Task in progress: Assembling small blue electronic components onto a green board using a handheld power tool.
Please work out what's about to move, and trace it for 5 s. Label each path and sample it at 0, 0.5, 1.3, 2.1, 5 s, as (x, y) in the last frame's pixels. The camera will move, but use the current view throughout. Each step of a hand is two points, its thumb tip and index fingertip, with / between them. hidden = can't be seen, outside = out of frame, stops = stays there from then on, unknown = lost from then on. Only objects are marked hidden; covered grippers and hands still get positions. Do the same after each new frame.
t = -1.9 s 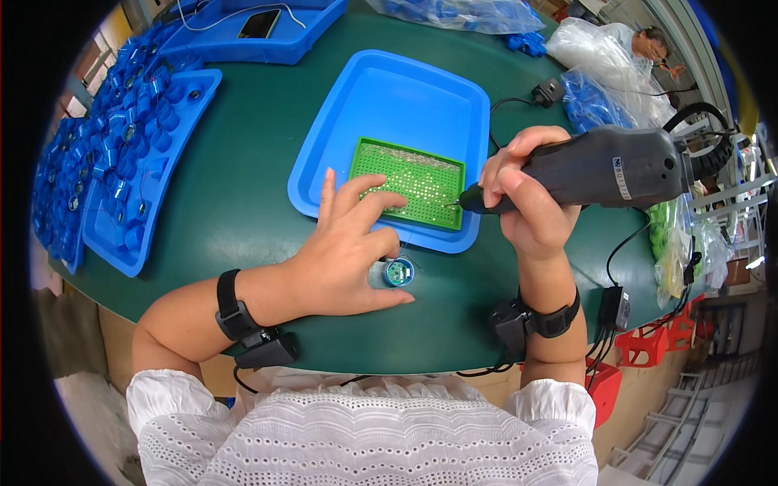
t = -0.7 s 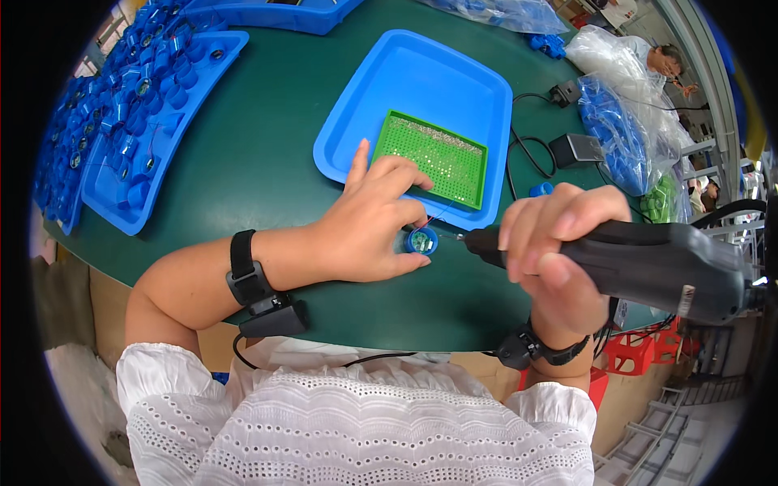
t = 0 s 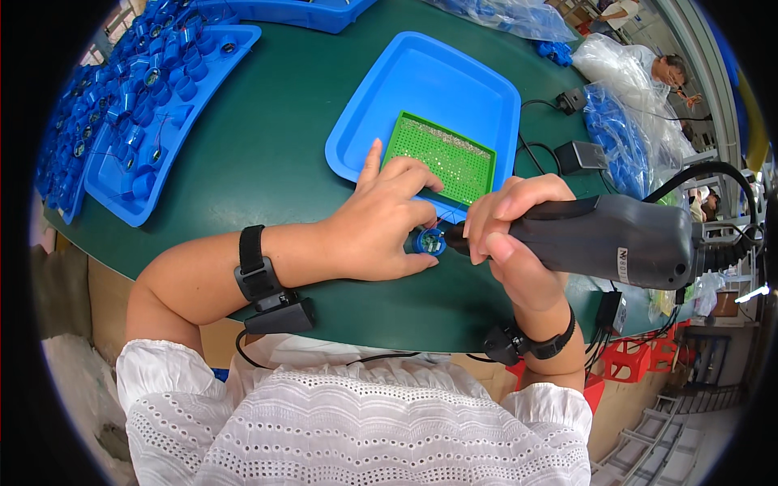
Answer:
dark gray electric screwdriver: (583, 238) (577, 216) (608, 235) (624, 269) (546, 237)
blue cap with circuit board: (429, 242) (429, 238) (136, 338) hidden hidden
left hand: (421, 258)/(420, 231) (424, 255)/(421, 230) (151, 346)/(139, 338) (240, 358)/(243, 350) unknown
right hand: (483, 239)/(504, 208) (471, 233)/(498, 207) (655, 247)/(664, 212) (644, 262)/(650, 226) (547, 227)/(547, 214)

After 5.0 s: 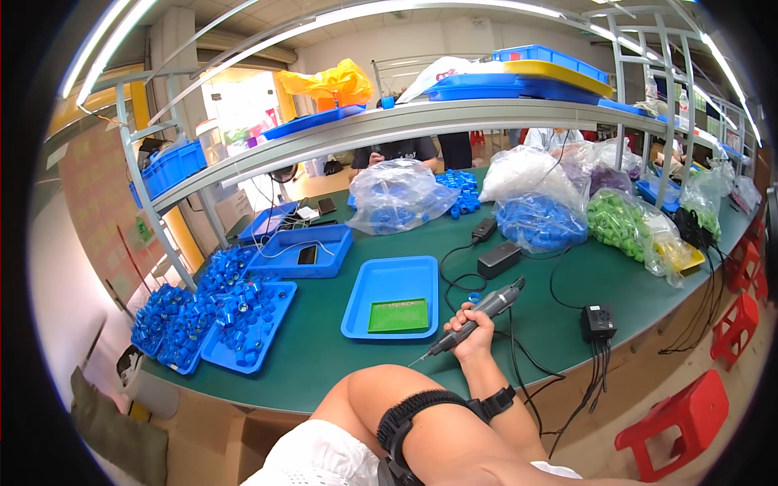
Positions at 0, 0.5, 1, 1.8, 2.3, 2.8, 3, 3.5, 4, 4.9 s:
dark gray electric screwdriver: (477, 318) (486, 319) (482, 309) (456, 255) (454, 266) (447, 270) (444, 272) (436, 278) (440, 283) (442, 284)
right hand: (469, 313)/(468, 307) (480, 309)/(478, 303) (484, 295)/(480, 288) (455, 250)/(450, 239) (450, 262)/(445, 249) (441, 272)/(436, 259) (438, 273)/(434, 260) (431, 277)/(427, 265) (435, 283)/(432, 272) (436, 284)/(433, 273)

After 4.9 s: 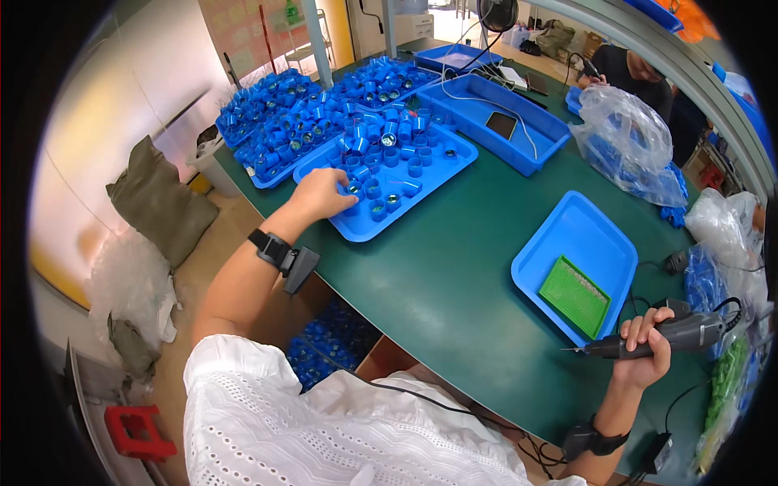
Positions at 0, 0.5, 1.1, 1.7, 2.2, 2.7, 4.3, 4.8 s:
bunch of blue caps with circuit boards: hidden hidden (376, 202) (377, 204) (368, 199) (369, 196) (423, 224) (539, 379)
left hand: (348, 203)/(339, 189) (354, 213)/(346, 188) (378, 220)/(388, 171) (380, 218)/(400, 202) (372, 215)/(382, 195) (369, 208)/(382, 190) (421, 238)/(432, 217) (521, 392)/(544, 382)

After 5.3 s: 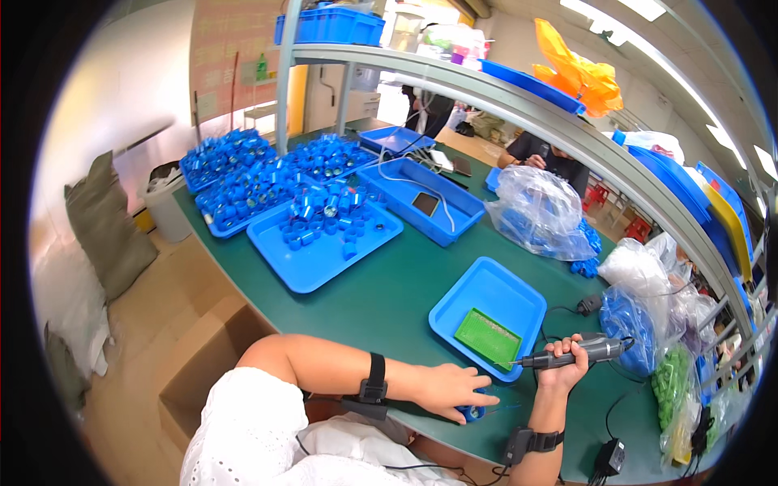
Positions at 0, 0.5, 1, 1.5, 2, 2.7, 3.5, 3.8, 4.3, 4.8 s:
blue cap with circuit board: hidden hidden hidden hidden hidden hidden (353, 206) (424, 357) (432, 373) (432, 373)
left hand: (457, 421)/(496, 400) (325, 244)/(312, 212) (309, 245)/(295, 198) (320, 212)/(311, 200) (314, 220)/(312, 212) (316, 225)/(310, 216) (355, 228)/(362, 206) (419, 367)/(435, 350) (428, 388)/(469, 338) (300, 245)/(297, 199)

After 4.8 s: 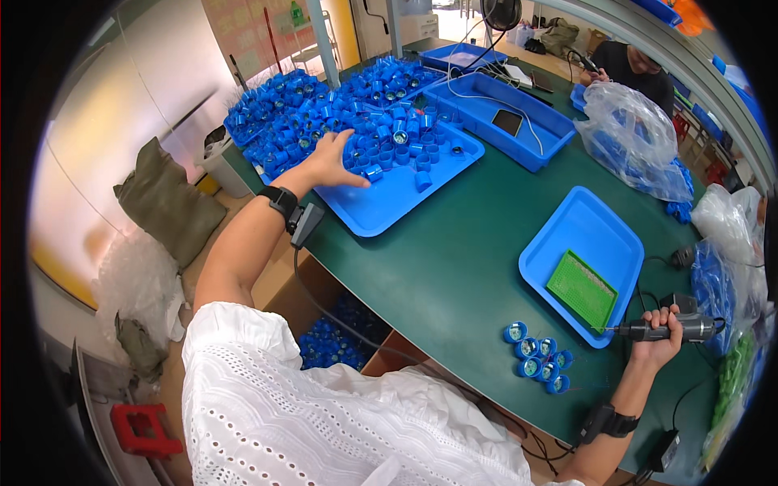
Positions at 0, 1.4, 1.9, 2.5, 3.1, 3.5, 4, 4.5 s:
bunch of blue caps with circuit boards: hidden (361, 161) (367, 161) (368, 164) (369, 162) (365, 161) (367, 154) (498, 305)
left hand: (361, 184)/(352, 133) (371, 188)/(369, 142) (373, 177)/(377, 149) (375, 176)/(375, 159) (375, 172)/(377, 158) (373, 166)/(375, 160) (389, 158)/(391, 151) (484, 336)/(511, 315)

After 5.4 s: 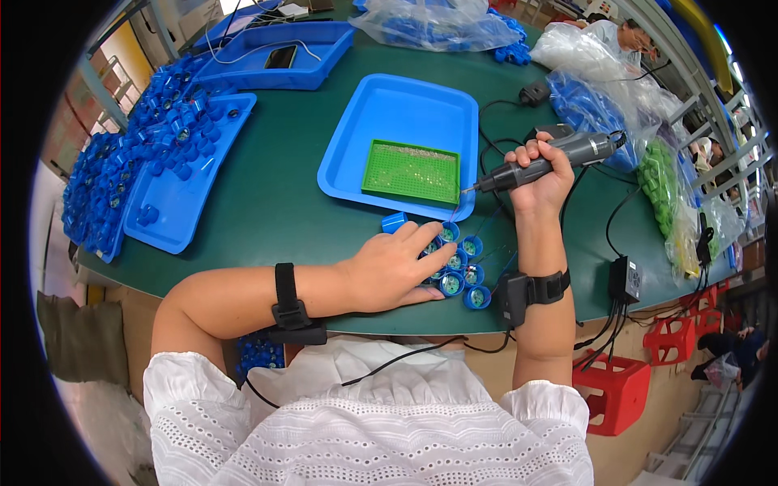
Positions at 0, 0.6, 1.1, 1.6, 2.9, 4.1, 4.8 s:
dark gray electric screwdriver: (550, 162) (558, 142) (559, 98) (639, 96) (521, 109) (510, 113) (492, 107)
bunch of blue caps with circuit boards: (419, 261) (403, 265) stops
left hand: (434, 299)/(453, 248) (385, 233)/(412, 228) (361, 238)/(373, 207) (367, 223)/(382, 204) (388, 244)/(390, 215) (386, 237)/(389, 213) (390, 202)/(388, 191)
right hand: (545, 145)/(543, 135) (555, 128)/(550, 115) (533, 88)/(531, 78) (621, 105)/(611, 99) (478, 127)/(478, 104) (465, 130)/(468, 108) (484, 107)/(474, 77)

